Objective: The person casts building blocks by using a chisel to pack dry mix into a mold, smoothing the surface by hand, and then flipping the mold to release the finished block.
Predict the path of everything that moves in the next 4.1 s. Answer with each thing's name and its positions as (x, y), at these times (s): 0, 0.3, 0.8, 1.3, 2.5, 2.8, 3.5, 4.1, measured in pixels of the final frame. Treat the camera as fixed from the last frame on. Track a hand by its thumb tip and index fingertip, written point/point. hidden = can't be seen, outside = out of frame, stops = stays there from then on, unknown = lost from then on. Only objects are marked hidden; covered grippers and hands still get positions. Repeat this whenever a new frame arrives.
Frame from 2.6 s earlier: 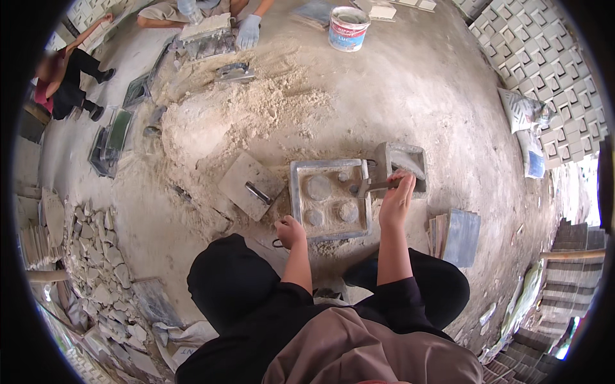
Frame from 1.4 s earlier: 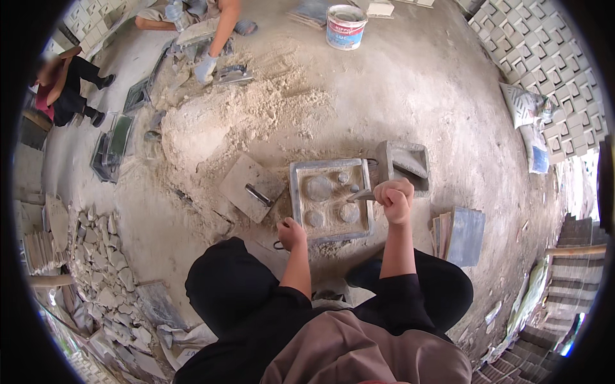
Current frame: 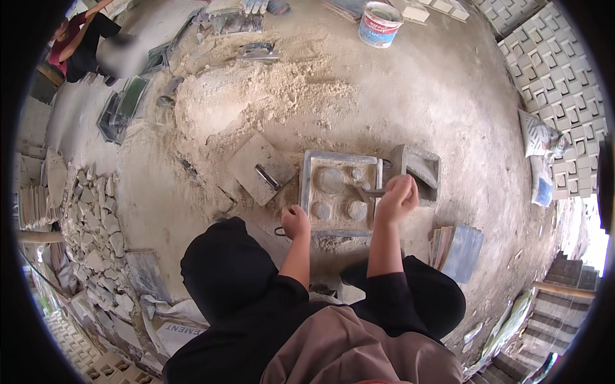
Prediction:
wooden-handled chisel: (373, 193) (372, 186) (451, 228) (437, 184) (420, 199) stops
flat rectangular trowel with black handle: (261, 170) (261, 170) (261, 170) (261, 170) (261, 170) (273, 181) (237, 171) (242, 156)
left hand: (294, 208)/(294, 213) (294, 209)/(293, 214) (290, 201)/(288, 205) (275, 200)/(272, 202) (130, 193)/(134, 188) (127, 196)/(130, 191) (136, 201)/(135, 191) (147, 189)/(145, 178)
right hand: (411, 178)/(397, 193) (399, 164)/(391, 182) (461, 191)/(455, 204) (424, 174)/(422, 173) (270, 179)/(278, 173) (281, 188)/(288, 182) (234, 175)/(241, 171) (249, 164)/(252, 164)

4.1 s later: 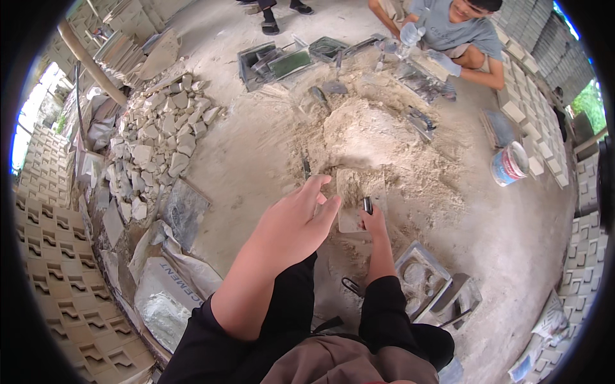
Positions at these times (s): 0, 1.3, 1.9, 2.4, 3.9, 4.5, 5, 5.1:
flat rectangular trowel with black handle: (362, 200) (430, 302) (442, 303) (486, 301) (469, 326) stops
left hand: (333, 199)/(324, 181) (441, 246)/(436, 230) (438, 249)/(438, 223) (409, 235)/(409, 217) (419, 302)/(430, 287) (445, 258)/(445, 245) (435, 286)/(445, 269) (431, 288)/(441, 270)
right hand: (361, 209)/(363, 211) (420, 311)/(419, 314) (433, 312)/(438, 310) (479, 306)/(484, 303) (476, 322)/(468, 330) stops

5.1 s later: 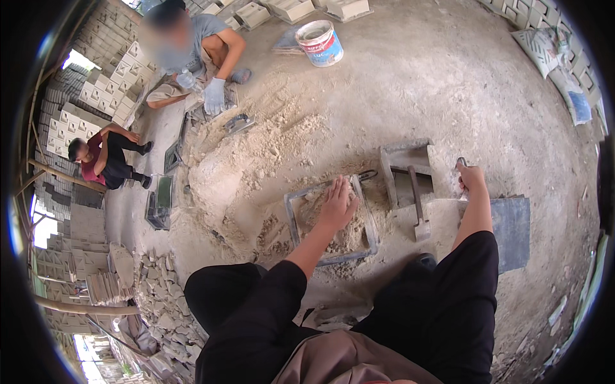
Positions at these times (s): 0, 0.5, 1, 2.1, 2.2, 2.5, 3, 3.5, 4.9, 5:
flat rectangular trowel with black handle: (455, 170) (454, 170) (453, 170) (454, 171) (454, 171) (455, 170) (459, 109) (262, 211) (268, 236) (262, 232)
left hand: (356, 200)/(345, 180) (357, 214)/(347, 192) (361, 197)/(348, 178) (360, 204)/(349, 185) (360, 204)/(348, 186) (361, 208)/(350, 190) (180, 192)/(148, 185) (180, 209)/(176, 205) (171, 225)/(172, 222) (169, 228)/(169, 226)
right hand: (458, 163)/(459, 176) (455, 163)/(458, 175) (455, 163)/(458, 175) (457, 164)/(458, 177) (456, 164)/(458, 177) (458, 162)/(460, 175) (465, 106)/(467, 115) (265, 210)/(260, 198) (265, 239)/(266, 227) (258, 235)/(259, 223)

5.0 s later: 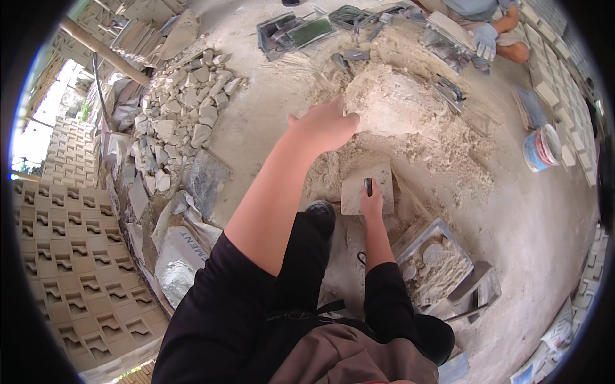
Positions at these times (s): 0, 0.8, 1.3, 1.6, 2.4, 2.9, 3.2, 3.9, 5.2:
flat rectangular trowel with black handle: (367, 188) (377, 177) (449, 285) (435, 320) (461, 326) outside (485, 383) outside outside
left hand: (351, 118)/(336, 101) (365, 123)/(351, 104) (415, 162)/(410, 151) (469, 211)/(463, 202) (429, 260)/(436, 243) (426, 302)/(441, 288) (430, 259)/(442, 244) (430, 253)/(435, 230) (419, 306)/(436, 290)
right hand: (363, 187)/(373, 178) (374, 180)/(374, 185) (448, 264)/(447, 267) (430, 309)/(428, 312) (440, 314)/(439, 317) outside (467, 383)/(465, 383) (469, 379)/(465, 381) outside

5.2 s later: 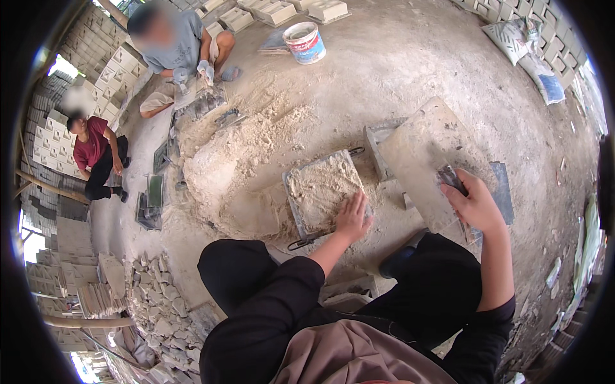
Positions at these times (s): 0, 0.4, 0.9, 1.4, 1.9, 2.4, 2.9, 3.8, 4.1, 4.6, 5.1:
wooden-handled chisel: (407, 200) (407, 200) (407, 200) (407, 200) (407, 200) (398, 174) (391, 156) (331, 207) (423, 190) (455, 184) (484, 192)
flat rectangular trowel with black handle: (440, 168) (426, 166) (347, 161) (232, 201) (259, 212) stops
left hand: (370, 214)/(359, 193) (344, 217)/(333, 198) (276, 176)/(265, 166) (217, 203)/(211, 197) (218, 214)/(212, 212) (258, 179)/(249, 171) (294, 171)/(287, 162) (334, 186)/(324, 170) (341, 173)/(329, 158) (356, 194)/(347, 174) (366, 172)/(355, 155)
right hand: (445, 187)/(448, 189) (432, 184)/(436, 186) (331, 168)/(344, 169) (237, 209)/(249, 206) (268, 215)/(274, 214) (380, 113)/(386, 109) (400, 156)/(409, 158) (375, 183)/(377, 202) (436, 172)/(443, 198) (447, 169)/(457, 191) (478, 165)/(486, 191)

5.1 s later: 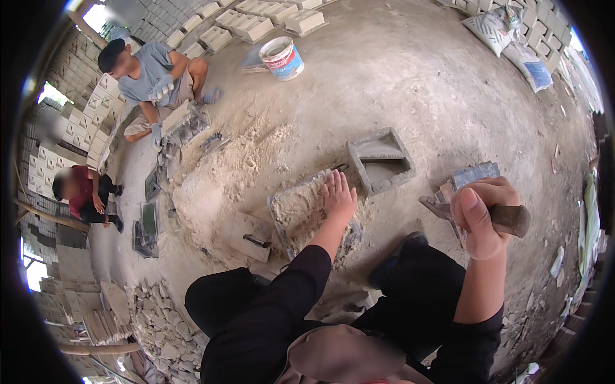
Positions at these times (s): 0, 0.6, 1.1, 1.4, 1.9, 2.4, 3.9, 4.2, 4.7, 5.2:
wooden-handled chisel: (471, 214) (484, 211) (478, 214) (479, 210) (460, 216) (389, 228) (314, 235) (315, 239) (310, 236) (321, 238)
left hand: (353, 189)/(341, 172) (333, 186)/(322, 171) (339, 197)/(322, 183) (353, 212)/(340, 195) (333, 222)/(319, 206) (309, 227)/(292, 217) (317, 250)/(319, 237) (304, 244)/(307, 230) (314, 244)/(313, 229) (321, 256)/(314, 236)
right hand: (459, 195)/(470, 219) (467, 191)/(481, 221) (460, 184)/(477, 217) (457, 183)/(472, 214) (439, 190)/(461, 217) (377, 198)/(405, 216) (325, 237)/(343, 245) (325, 240)/(341, 246) (334, 228)/(344, 241) (334, 229)/(346, 237)

